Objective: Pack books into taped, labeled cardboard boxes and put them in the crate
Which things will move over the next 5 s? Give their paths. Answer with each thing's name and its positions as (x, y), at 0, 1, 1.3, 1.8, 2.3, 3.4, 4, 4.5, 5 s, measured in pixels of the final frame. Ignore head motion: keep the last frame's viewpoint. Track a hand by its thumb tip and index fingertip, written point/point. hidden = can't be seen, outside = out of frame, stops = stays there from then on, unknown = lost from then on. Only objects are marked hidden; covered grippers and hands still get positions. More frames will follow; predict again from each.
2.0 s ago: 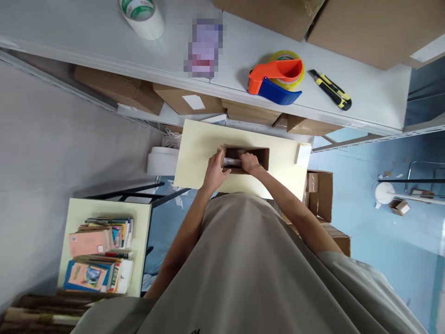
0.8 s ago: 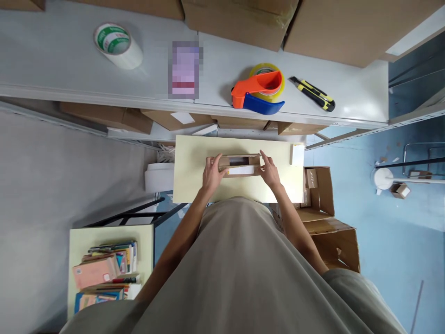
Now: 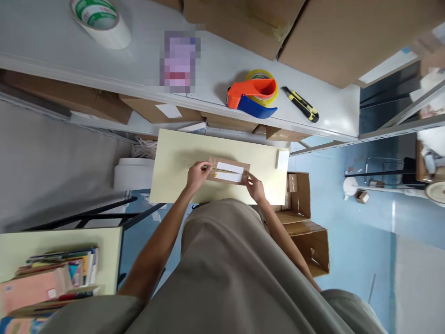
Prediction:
orange and blue tape dispenser: (253, 95) (253, 95) (253, 95) (242, 116) (224, 162) hidden (241, 179) stops
left hand: (212, 166)/(214, 165) (213, 160)/(216, 157) (235, 122)/(241, 115) (229, 144)/(229, 140) (218, 176)/(219, 174) (208, 169)/(210, 173) (199, 169)/(201, 173) (208, 169)/(209, 173) (213, 170)/(209, 172)
right hand: (248, 177)/(245, 170) (254, 163)/(255, 151) (258, 113)/(261, 89) (234, 131)/(243, 122) (213, 174)/(224, 168) unknown

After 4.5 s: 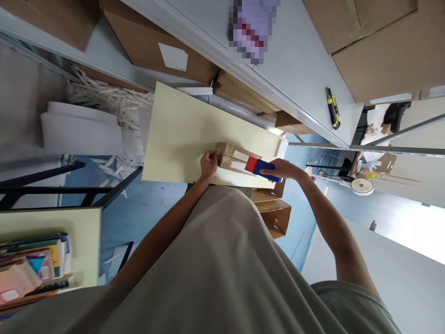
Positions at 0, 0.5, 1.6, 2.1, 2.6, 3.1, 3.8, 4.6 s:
orange and blue tape dispenser: (263, 168) (263, 169) (282, 174) (265, 169) (263, 166) (269, 164) (251, 159) (251, 174)
left hand: (219, 150)/(217, 154) (228, 154)/(222, 154) (223, 155)/(219, 155) (222, 155)/(218, 154) (222, 154)/(218, 153) (227, 154)/(224, 155) (205, 153)/(206, 143) (248, 175)/(246, 174)
right hand: (255, 174)/(269, 178) (256, 175)/(269, 180) (278, 179)/(287, 181) (264, 173)/(266, 170) (260, 168)/(262, 169) (273, 159)/(265, 168) (249, 162)/(249, 163) (248, 182)/(249, 180)

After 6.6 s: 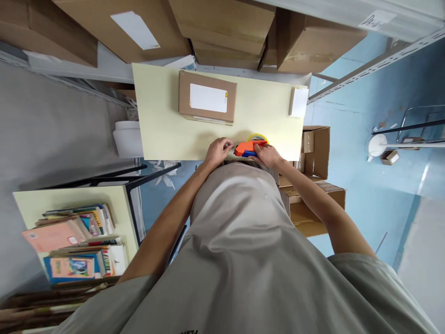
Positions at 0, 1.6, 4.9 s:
orange and blue tape dispenser: (252, 147) (262, 128) (233, 134)
right hand: (250, 156)/(254, 147) (258, 132)/(264, 127) (239, 139)/(234, 137)

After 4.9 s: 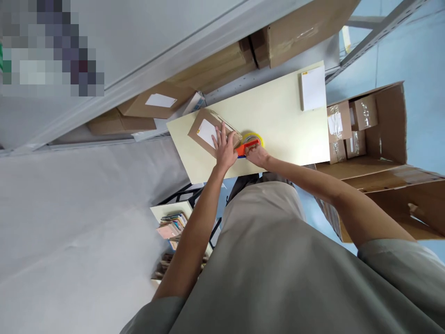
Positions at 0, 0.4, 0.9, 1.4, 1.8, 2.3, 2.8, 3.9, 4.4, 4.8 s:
small brown cardboard box: (213, 135) (216, 137) (214, 138) (199, 157) (199, 157) (199, 157) (219, 141) (239, 141) (248, 122) (251, 128)
orange and blue tape dispenser: (249, 145) (272, 129) (261, 128) (250, 117) (131, 4) outside outside stops
left hand: (239, 150)/(237, 131) (237, 154)/(240, 136) (239, 153)/(242, 138) (248, 150)/(233, 121) (183, 84)/(121, 29) (202, 115)/(185, 94) (215, 124)/(201, 112) unknown
right hand: (249, 155)/(246, 152) (269, 139)/(271, 130) (259, 137)/(262, 131) (249, 124)/(260, 116) (157, 55)/(156, 15) (136, 11)/outside (251, 140)/(250, 144) (257, 133)/(265, 143) (271, 136)/(271, 123) (298, 121)/(297, 103)

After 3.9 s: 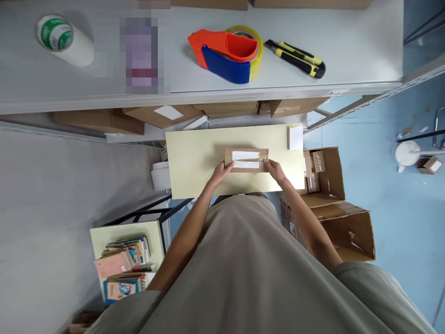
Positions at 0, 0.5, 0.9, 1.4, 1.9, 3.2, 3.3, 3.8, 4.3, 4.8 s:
small brown cardboard box: (246, 161) (251, 148) (251, 154) (249, 153) (250, 153) (253, 152) stops
white label with yellow corner: (296, 138) (296, 138) (296, 138) (296, 138) (294, 140) (302, 186) (299, 176) (279, 167) (247, 174) (198, 176)
right hand: (262, 157)/(264, 166) (268, 162)/(268, 153) (285, 156)/(285, 144) (286, 141)/(287, 124) (295, 131)/(292, 129) (308, 180)/(307, 178) (309, 166)/(307, 165) (286, 157)/(290, 152) (249, 163)/(258, 157) (203, 166)/(212, 163)

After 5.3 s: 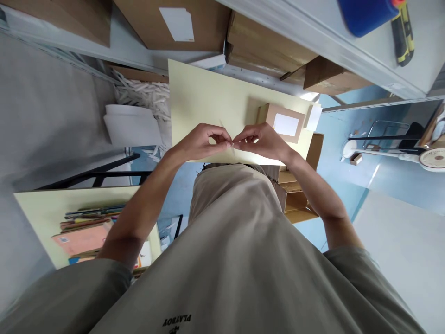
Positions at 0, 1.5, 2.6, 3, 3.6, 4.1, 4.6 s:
white label with yellow corner: (228, 141) (247, 135) (288, 130) (295, 136) (289, 133) (283, 125) (279, 124)
left hand: (231, 145)/(230, 147) (147, 84)/(127, 88) (285, 127)/(274, 134) (298, 136)/(284, 140) (279, 129)/(271, 131) (270, 122)/(270, 124) (267, 121)/(267, 123)
right hand: (229, 146)/(232, 146) (255, 143)/(256, 148) (302, 133)/(296, 135) (302, 133)/(294, 137) (300, 134)/(297, 140) (293, 123)/(292, 129) (289, 124)/(288, 129)

